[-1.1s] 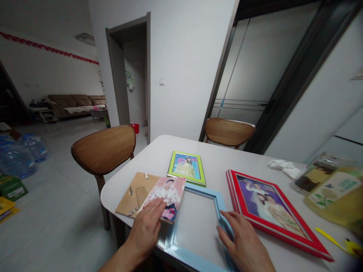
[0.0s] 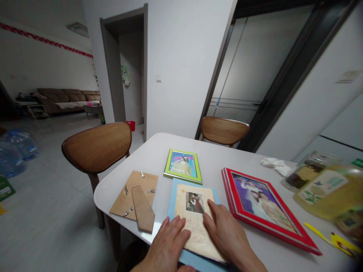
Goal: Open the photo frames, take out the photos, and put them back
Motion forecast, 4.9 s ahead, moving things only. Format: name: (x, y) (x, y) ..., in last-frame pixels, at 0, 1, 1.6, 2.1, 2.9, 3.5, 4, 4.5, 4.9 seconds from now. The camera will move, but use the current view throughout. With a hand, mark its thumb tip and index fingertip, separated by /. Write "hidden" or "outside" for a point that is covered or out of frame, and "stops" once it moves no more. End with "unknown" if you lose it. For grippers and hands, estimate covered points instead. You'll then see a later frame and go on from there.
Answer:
brown backing board of the blue frame: (137, 197) (136, 196) (195, 221) (198, 214) (195, 214) stops
left hand: outside/(191, 235) (128, 228)/(130, 206) (186, 252)/(186, 220) (191, 246)/(190, 226) (190, 269)/(184, 243) stops
right hand: (207, 212)/(208, 201) (138, 222)/(142, 205) (211, 247)/(204, 228) (210, 244)/(204, 229) (197, 251)/(189, 248) (179, 208)/(176, 209) (190, 210)/(185, 205) (207, 209)/(204, 210) (189, 185)/(189, 188)

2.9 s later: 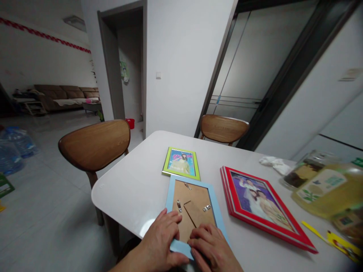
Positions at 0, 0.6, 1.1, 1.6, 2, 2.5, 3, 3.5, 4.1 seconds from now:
light blue photo frame: (193, 215) (193, 215) (193, 215) (193, 215) (195, 217) (194, 218) (195, 234) (194, 228) (191, 229)
brown backing board of the blue frame: (193, 211) (193, 211) (193, 211) (193, 211) (194, 214) (194, 215) (194, 226) (194, 224) (192, 223)
left hand: (187, 266)/(182, 241) (190, 267)/(182, 242) (189, 267)/(180, 243) (187, 267)/(179, 243) (187, 267)/(180, 243) (186, 265)/(179, 242) outside/(179, 257) outside/(182, 256) outside/(184, 255)
right hand: (195, 249)/(186, 246) (177, 206)/(174, 207) (188, 208)/(183, 203) (206, 207)/(202, 208) (187, 183)/(188, 186) (187, 182)/(189, 182) (187, 187)/(190, 188) (188, 188)/(189, 191) (187, 191)/(187, 192)

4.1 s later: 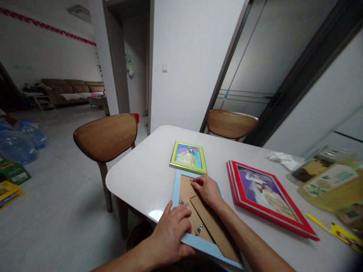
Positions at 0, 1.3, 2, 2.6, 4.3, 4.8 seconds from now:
light blue photo frame: (200, 212) (197, 205) (200, 207) (211, 191) (263, 176) (263, 176)
pink photo with cream paper insert: hidden hidden hidden (219, 188) (263, 177) (263, 177)
lime green photo frame: (188, 156) (188, 156) (188, 156) (188, 156) (188, 177) (182, 180)
blue portrait photo with cream paper insert: (188, 156) (188, 156) (188, 156) (188, 156) (188, 179) hidden
left hand: (195, 260)/(192, 235) (194, 256)/(189, 230) (197, 243)/(188, 228) (204, 208)/(185, 182) (188, 199)/(186, 193) unknown
right hand: (194, 181)/(194, 182) (190, 179)/(188, 180) (202, 175)/(200, 176) (216, 196)/(211, 187) unknown

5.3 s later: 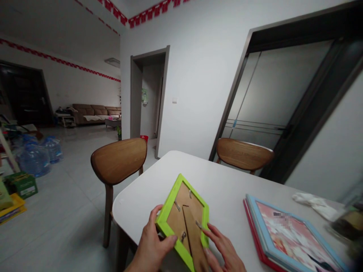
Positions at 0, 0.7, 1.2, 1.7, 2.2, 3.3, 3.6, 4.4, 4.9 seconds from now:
lime green photo frame: (185, 221) (199, 227) (197, 226) (197, 226) (197, 226) (197, 226) (197, 226) (197, 226) (208, 231)
brown backing board of the green frame: (186, 219) (199, 228) (197, 226) (197, 226) (197, 226) (197, 226) (197, 226) (201, 215) (154, 209)
left hand: (173, 238)/(165, 208) (178, 259)/(180, 232) (186, 249)/(185, 241) outside/(187, 242) outside/(186, 251) outside/(186, 251) outside/(185, 250) (190, 219)/(186, 206) (145, 206)/(145, 199)

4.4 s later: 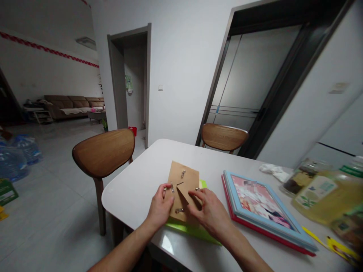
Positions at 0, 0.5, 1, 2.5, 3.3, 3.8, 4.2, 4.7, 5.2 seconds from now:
lime green photo frame: (192, 218) (191, 205) (193, 205) stops
brown backing board of the green frame: (183, 193) (142, 195) (141, 195) (141, 195) (141, 195) (141, 195) (141, 195) (142, 196) (151, 187)
blue portrait photo with cream paper insert: hidden (191, 203) (193, 199) (166, 180) (202, 209) (197, 204) (194, 205) (197, 207) (197, 207)
left hand: (174, 198)/(171, 187) (133, 193)/(133, 186) (209, 228)/(207, 205) (156, 194)/(163, 185) (183, 222)/(182, 202) (186, 227)/(191, 218) (186, 227)/(190, 218) (132, 220)/(136, 204) (147, 217)/(148, 195)
right hand: (191, 203)/(189, 194) (211, 210)/(212, 196) (208, 203)/(202, 196) (207, 217)/(204, 208) (212, 204)/(206, 191) (205, 197)/(203, 194) (205, 203)/(207, 200) (150, 215)/(153, 204) (166, 212)/(160, 196)

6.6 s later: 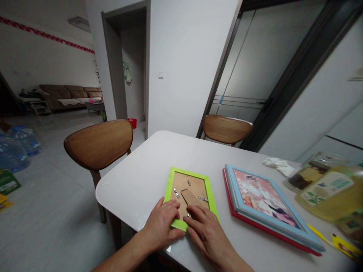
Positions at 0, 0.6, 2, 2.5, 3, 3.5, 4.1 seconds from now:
lime green photo frame: (191, 199) (191, 199) (191, 199) (188, 202) (189, 201) (189, 201) (250, 181)
left hand: (184, 237)/(181, 222) (182, 237)/(180, 223) (180, 234)/(178, 223) (180, 237)/(178, 223) (179, 236)/(178, 223) (181, 233)/(177, 221) (258, 209)/(237, 183)
right hand: (191, 227)/(183, 220) (196, 227)/(188, 217) (174, 197)/(175, 204) (190, 183)/(188, 187) (185, 174)/(188, 178) unknown

